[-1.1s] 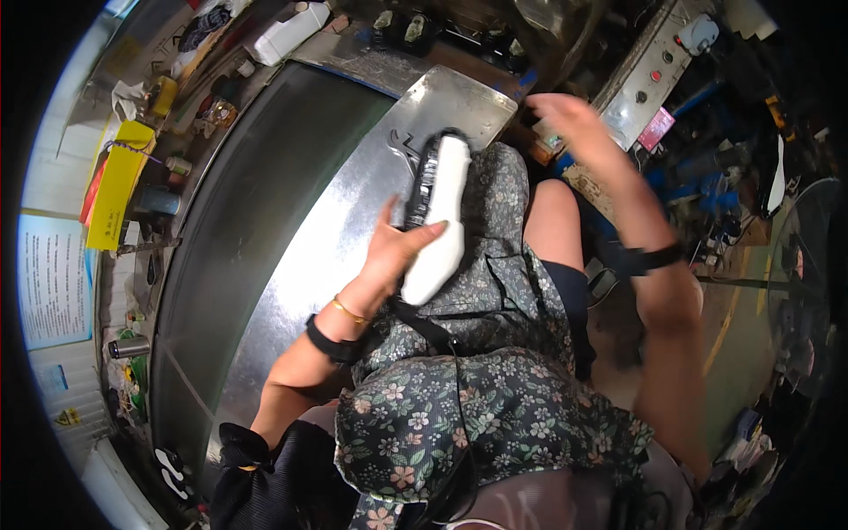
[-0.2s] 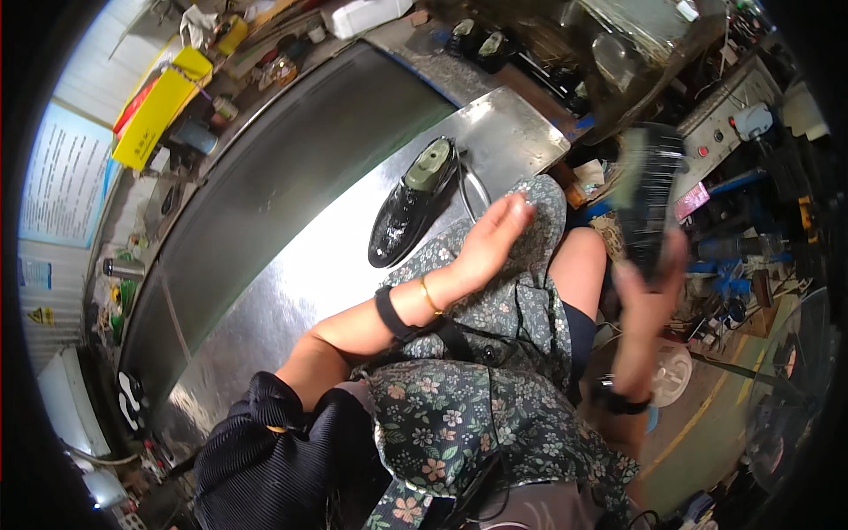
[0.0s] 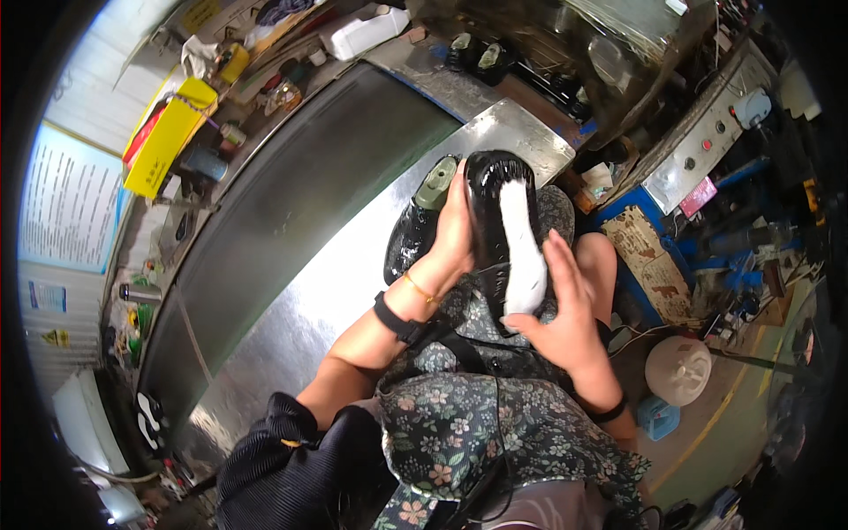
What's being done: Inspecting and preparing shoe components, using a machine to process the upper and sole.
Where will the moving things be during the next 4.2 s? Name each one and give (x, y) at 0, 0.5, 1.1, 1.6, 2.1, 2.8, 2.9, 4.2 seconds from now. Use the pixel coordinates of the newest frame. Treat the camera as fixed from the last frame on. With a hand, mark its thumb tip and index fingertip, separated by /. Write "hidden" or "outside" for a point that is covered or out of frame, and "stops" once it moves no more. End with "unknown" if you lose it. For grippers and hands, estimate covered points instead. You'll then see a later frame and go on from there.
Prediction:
black patent loafer on a green last: (419, 220) (430, 208) (434, 202) (680, 213) (811, 241) (822, 253) (823, 253) (812, 248)
black patent loafer on a green last: (507, 238) (558, 269) (545, 87) stops
left hand: (463, 167)/(505, 171) (426, 255)/(396, 221) (444, 243)/(407, 196) (527, 297)/(542, 257) (490, 290)/(492, 273) (504, 300)/(511, 281) (504, 302)/(511, 283) (370, 273)/(359, 257)
right hand: (519, 313)/(563, 239) (615, 271)/(590, 261) (486, 226)/(483, 216) (664, 273)/(686, 223) (791, 266)/(811, 247) (778, 249)/(798, 237) (779, 248)/(798, 236) (746, 229)/(750, 208)

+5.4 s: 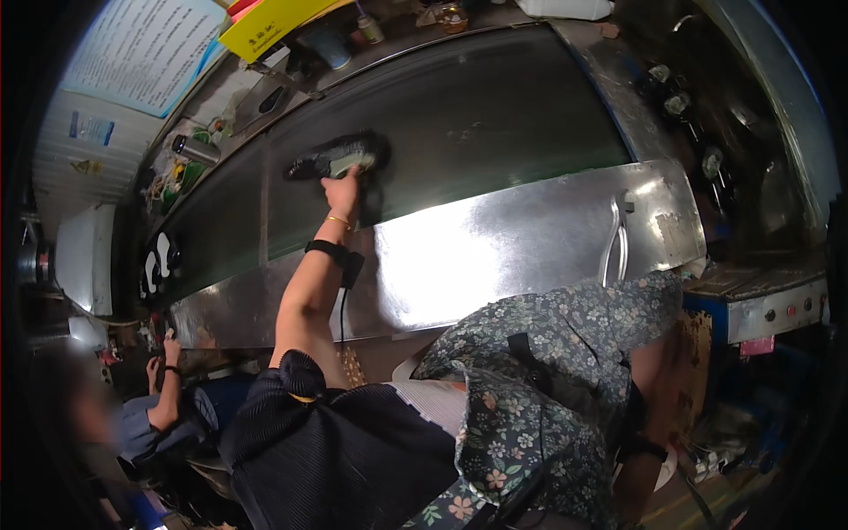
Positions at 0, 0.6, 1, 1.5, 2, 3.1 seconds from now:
black patent loafer on a green last: (337, 159) (419, 150) (659, 355) (620, 371) (590, 364) (599, 331)
left hand: (356, 169)/(331, 175) (412, 172)/(418, 174) (578, 293)/(595, 318) (672, 316)/(675, 301) (631, 336)/(640, 312) (580, 339)/(587, 293)
right hand: (660, 352)/(676, 333) (682, 337)/(686, 327) (722, 393)/(752, 341) (655, 335)/(674, 316) (635, 346)/(602, 340) (612, 334)/(636, 316)

